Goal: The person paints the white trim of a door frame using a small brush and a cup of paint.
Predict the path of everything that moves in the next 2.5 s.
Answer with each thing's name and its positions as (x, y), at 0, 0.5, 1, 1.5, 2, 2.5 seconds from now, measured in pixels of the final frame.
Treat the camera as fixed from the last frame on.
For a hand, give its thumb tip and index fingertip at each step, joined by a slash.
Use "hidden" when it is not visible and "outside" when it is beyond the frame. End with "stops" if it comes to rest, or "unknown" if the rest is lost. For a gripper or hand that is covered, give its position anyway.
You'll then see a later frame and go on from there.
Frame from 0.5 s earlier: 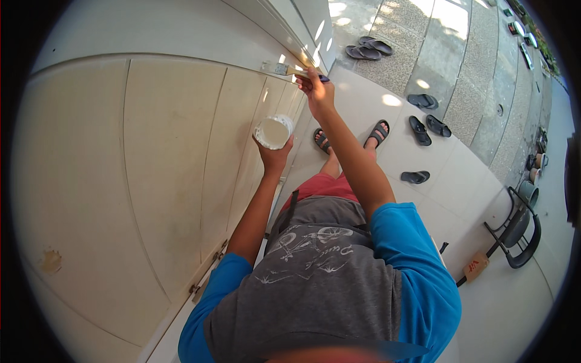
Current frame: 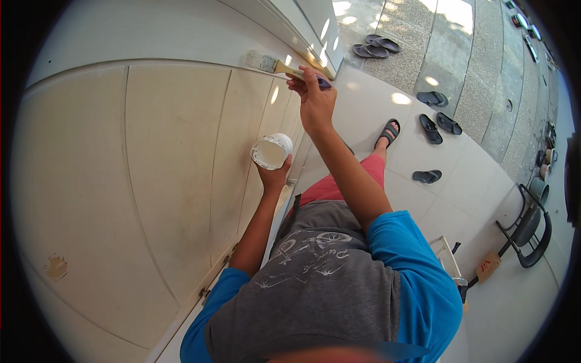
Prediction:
small paintbrush with purple-tipped handle: (285, 70) (284, 80) (301, 78) (311, 80) (315, 76) (290, 58)
right hand: (309, 69)/(299, 68) (296, 78)/(292, 80) (310, 74)/(307, 76) (321, 78)/(319, 80) (319, 69)/(314, 69) (306, 56)/(298, 57)

